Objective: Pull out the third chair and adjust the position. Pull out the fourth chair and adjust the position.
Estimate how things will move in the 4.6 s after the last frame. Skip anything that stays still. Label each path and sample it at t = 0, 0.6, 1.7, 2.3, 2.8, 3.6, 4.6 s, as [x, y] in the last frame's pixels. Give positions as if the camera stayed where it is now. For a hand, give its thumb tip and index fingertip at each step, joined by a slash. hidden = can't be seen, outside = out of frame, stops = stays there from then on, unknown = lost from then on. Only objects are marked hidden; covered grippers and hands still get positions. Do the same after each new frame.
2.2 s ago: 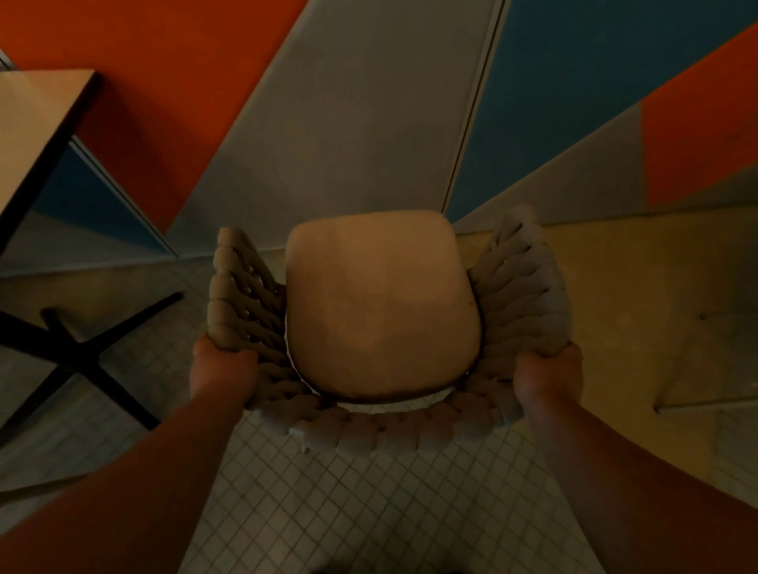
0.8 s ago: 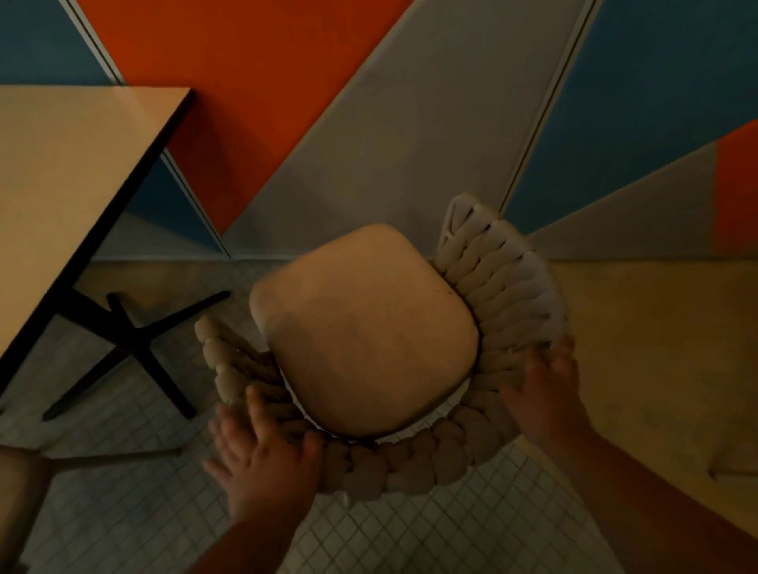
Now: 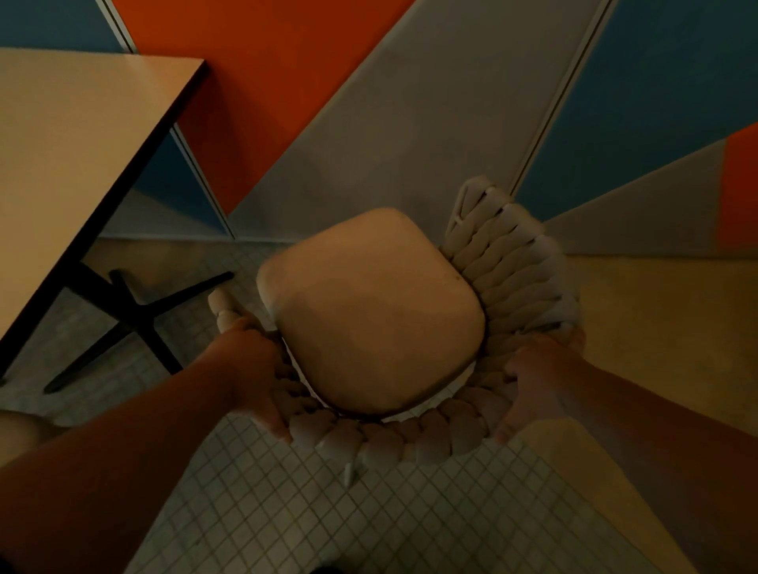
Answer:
woven beige armchair: [391, 331] [375, 339] [366, 335] [360, 294] [352, 281] [371, 265] [371, 265]
left hand: [298, 440]/[302, 377] [334, 486]/[314, 414] [385, 510]/[365, 408] [423, 404]/[388, 392] [431, 370]/[395, 357] [394, 173]/[320, 135] [477, 178]/[392, 187]
right hand: [494, 444]/[531, 399] [519, 416]/[509, 352] [482, 373]/[521, 327] [474, 288]/[488, 262] [461, 268]/[483, 226] [538, 119]/[542, 49] [505, 105]/[463, 71]

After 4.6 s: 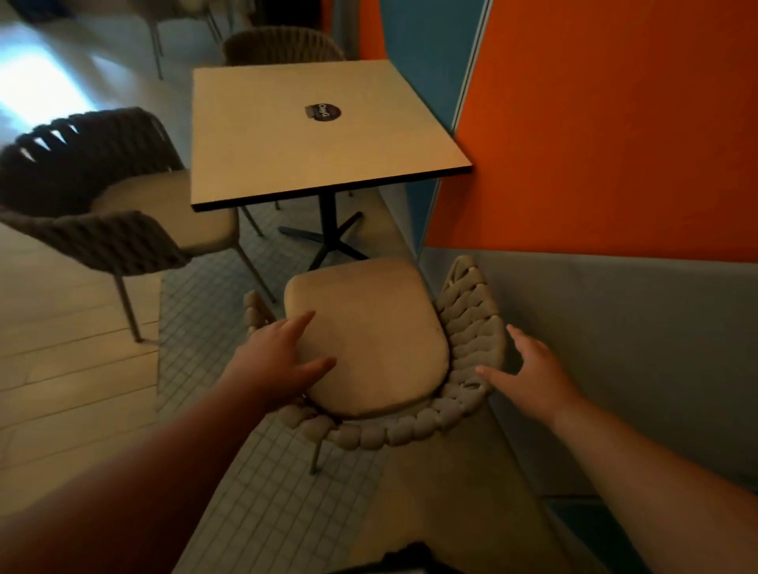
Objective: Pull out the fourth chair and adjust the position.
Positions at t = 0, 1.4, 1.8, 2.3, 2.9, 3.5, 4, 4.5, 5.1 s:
woven beige armchair: [377, 353] [379, 357] [378, 330] [372, 306] [368, 302] [371, 320] [369, 307] stops
left hand: [335, 356]/[308, 305] [387, 452]/[362, 421] [384, 407]/[359, 391] [382, 373]/[354, 361] [323, 342]/[272, 338] [326, 364]/[272, 360] [326, 344]/[275, 340] [329, 341]/[275, 340] [396, 352]/[361, 359]
right hand: [475, 371]/[508, 324] [444, 432]/[454, 405] [437, 391]/[452, 372] [428, 354]/[450, 343] [459, 309]/[480, 274] [466, 324]/[485, 291] [459, 308]/[479, 277] [456, 308]/[480, 277] [427, 341]/[439, 315]

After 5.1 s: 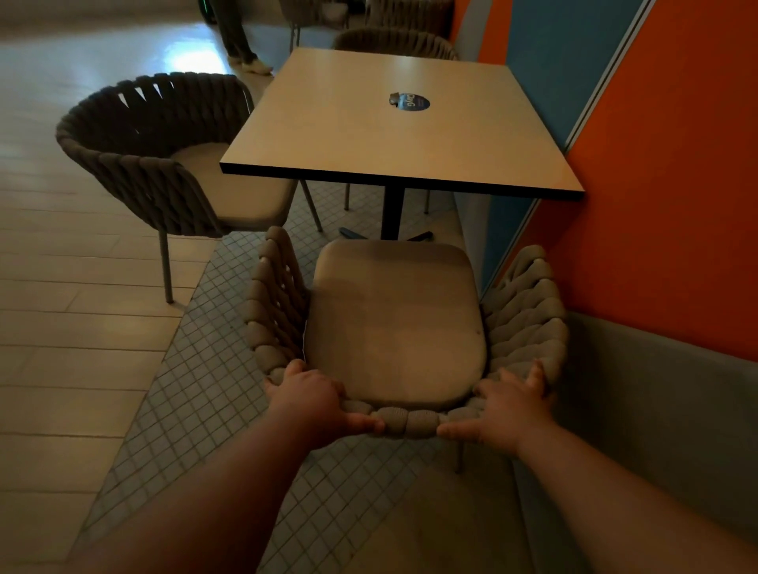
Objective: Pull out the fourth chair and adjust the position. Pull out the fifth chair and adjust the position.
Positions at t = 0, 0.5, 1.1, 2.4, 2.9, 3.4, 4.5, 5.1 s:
woven beige armchair: [400, 336] [133, 64] stops
woven beige armchair: [178, 163] [178, 163] [178, 163] [178, 163] [178, 163] [178, 163] [175, 150] [177, 138]
left hand: [384, 422]/[342, 410] [333, 406]/[293, 324] [43, 503]/[29, 362] outside outside outside/[29, 40] [100, 102]/[134, 119] [95, 93]/[135, 111]
right hand: [437, 421]/[476, 383] [454, 413]/[504, 329] [226, 466]/[340, 319] outside/[24, 115] outside/[30, 92] [20, 68]/[106, 93] [67, 99]/[94, 138] [78, 100]/[79, 126]

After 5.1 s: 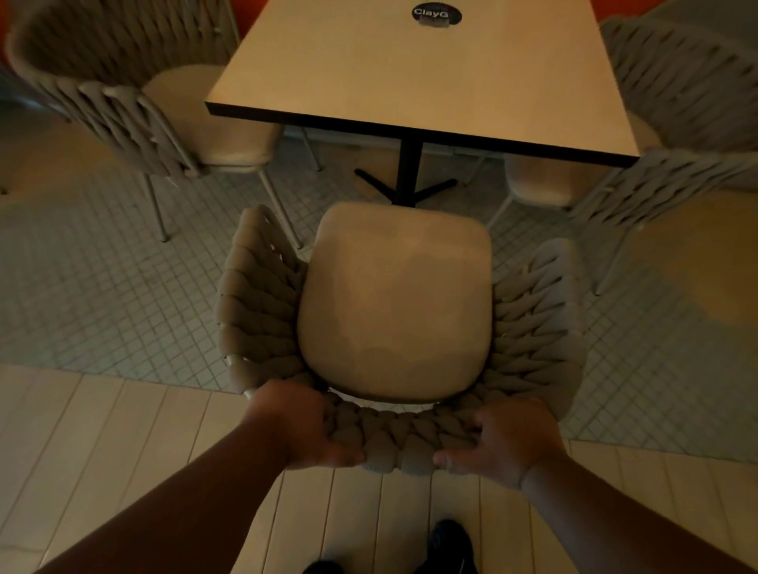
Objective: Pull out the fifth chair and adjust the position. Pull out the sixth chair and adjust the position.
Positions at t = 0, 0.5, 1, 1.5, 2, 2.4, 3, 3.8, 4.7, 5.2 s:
woven beige armchair: [397, 329] [400, 307] [400, 302] [400, 309] [402, 297] stops
left hand: [363, 459]/[325, 416] [373, 412]/[334, 387] [298, 331]/[224, 310] [278, 359]/[241, 335] [282, 343]/[244, 316] [374, 413]/[340, 346] [365, 398]/[330, 343] [32, 507]/outside outside outside
right hand: [432, 462]/[482, 450] [440, 414]/[494, 402] [503, 348]/[582, 333] [522, 373]/[565, 352] [526, 359]/[571, 339] [437, 426]/[465, 371] [437, 419]/[484, 331] [170, 495]/[290, 277] outside/[5, 102] outside

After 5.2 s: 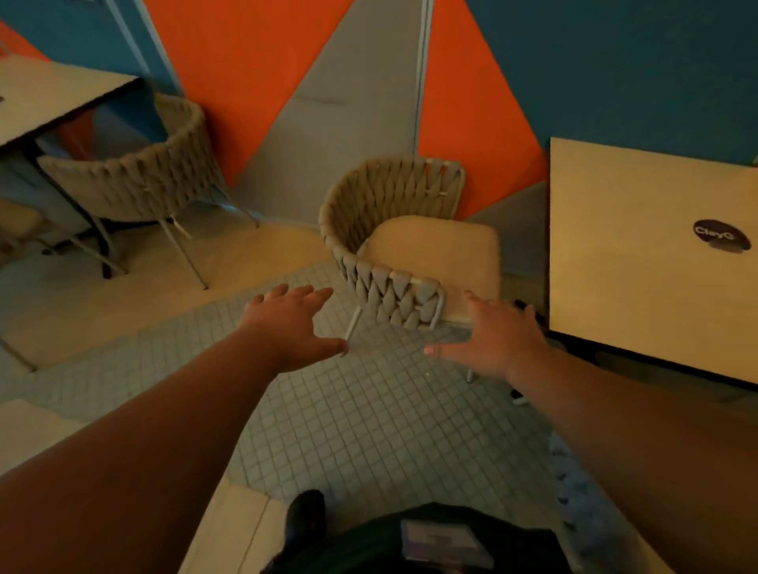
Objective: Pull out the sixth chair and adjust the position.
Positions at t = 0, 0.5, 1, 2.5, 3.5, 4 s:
woven beige armchair: [409, 246] [409, 246] [409, 246] [418, 228] [413, 213] [412, 196]
left hand: [349, 340]/[328, 280] [334, 252]/[341, 215] [344, 234]/[358, 210] [368, 198]/[361, 178] [358, 219]/[361, 221] [368, 189]/[381, 168]
right hand: [421, 345]/[462, 286] [379, 275]/[430, 255] [374, 256]/[416, 252] [377, 246]/[400, 271] [359, 239]/[382, 265] [380, 218]/[419, 225]

